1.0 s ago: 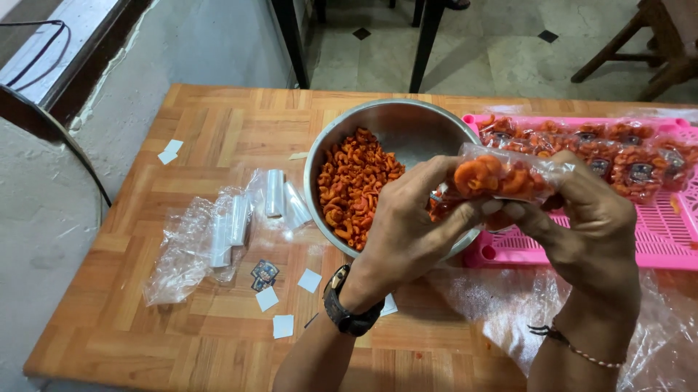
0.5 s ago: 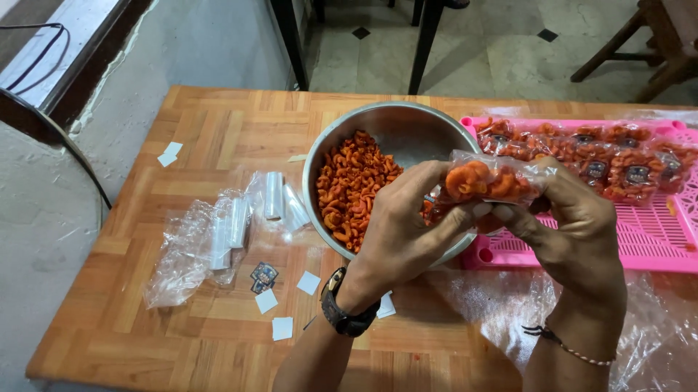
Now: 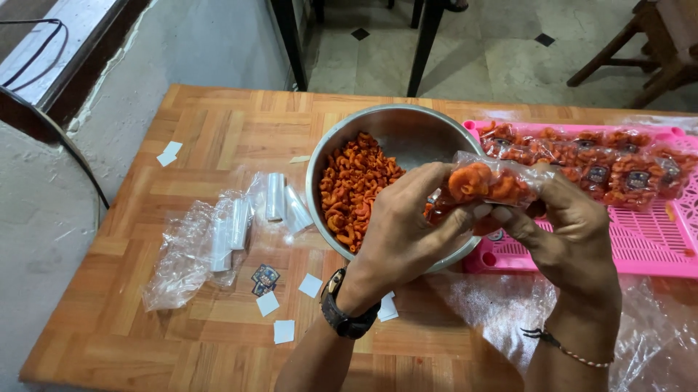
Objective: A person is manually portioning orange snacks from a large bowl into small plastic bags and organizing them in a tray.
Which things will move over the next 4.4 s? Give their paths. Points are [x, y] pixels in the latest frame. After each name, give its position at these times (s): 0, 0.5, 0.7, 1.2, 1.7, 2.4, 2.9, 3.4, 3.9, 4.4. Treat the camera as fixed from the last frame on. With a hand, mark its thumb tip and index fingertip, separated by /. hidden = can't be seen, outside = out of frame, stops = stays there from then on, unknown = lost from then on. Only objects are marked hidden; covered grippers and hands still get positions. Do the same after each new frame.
clear plastic bag of orange snacks: [490, 188] [495, 191] [501, 190] [500, 189] [509, 191] [505, 188] [509, 187] [509, 184] [573, 176] [664, 160]
left hand: [473, 208]/[463, 179] [474, 206]/[469, 179] [476, 208]/[471, 177] [475, 203]/[467, 182] [481, 204]/[463, 190] [481, 202]/[470, 179] [482, 201]/[475, 172] [484, 200]/[475, 169] [475, 195]/[458, 148] [458, 182]/[446, 149]
right hand: [497, 213]/[507, 167] [497, 210]/[499, 176] [497, 212]/[498, 174] [495, 209]/[500, 167] [493, 211]/[493, 169] [494, 209]/[498, 162] [493, 212]/[495, 166] [500, 200]/[498, 163] [556, 173]/[560, 150] [651, 161]/[657, 160]

